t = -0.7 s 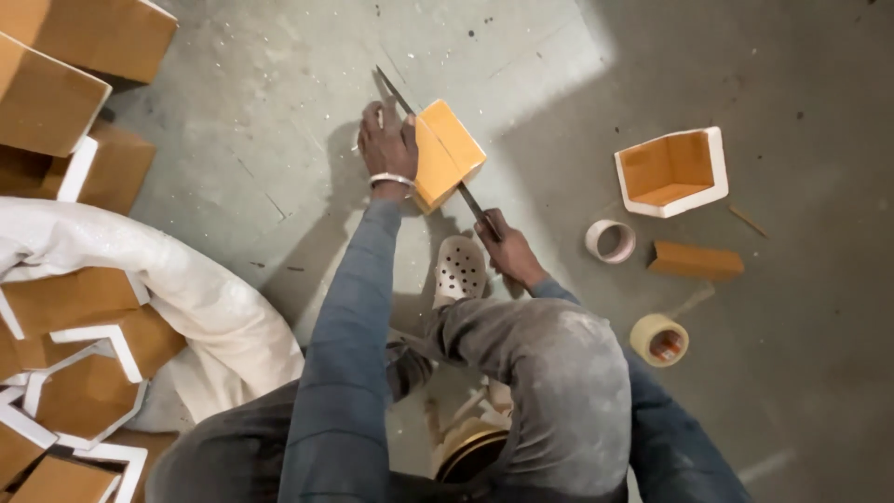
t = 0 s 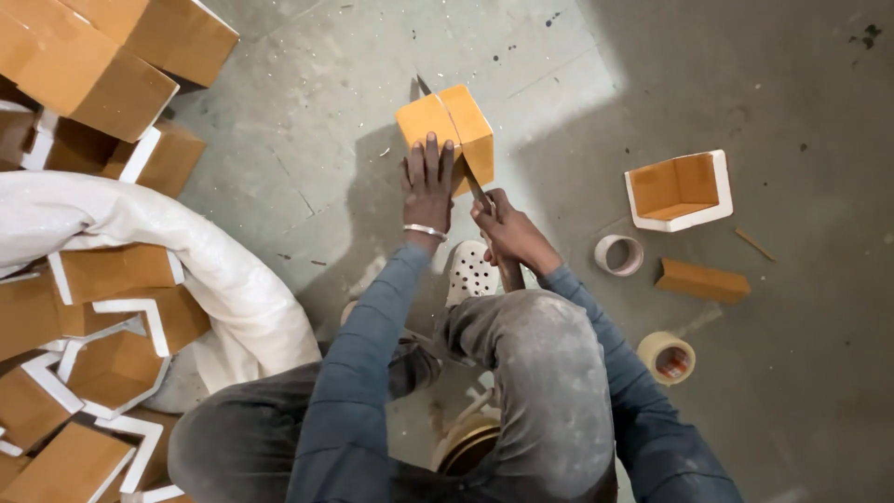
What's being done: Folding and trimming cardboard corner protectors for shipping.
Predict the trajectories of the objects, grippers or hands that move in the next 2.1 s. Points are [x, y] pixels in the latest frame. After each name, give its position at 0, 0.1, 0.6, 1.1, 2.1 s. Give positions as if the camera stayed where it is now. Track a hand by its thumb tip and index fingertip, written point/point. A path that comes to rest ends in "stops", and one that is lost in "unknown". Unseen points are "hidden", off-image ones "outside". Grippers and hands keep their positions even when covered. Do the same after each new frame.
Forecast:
long knife: [468, 173] [468, 175] [455, 176] [463, 181] [443, 182]
taped cardboard corner protector block: [448, 134] [448, 134] [453, 164] [452, 156] [436, 160]
left hand: [449, 197]/[448, 144] [445, 185]/[449, 140] [452, 212]/[423, 133] [453, 208]/[423, 134] [443, 207]/[398, 140]
right hand: [474, 211]/[482, 202] [472, 210]/[481, 203] [477, 232]/[484, 223] [496, 251]/[504, 245] [467, 221]/[474, 211]

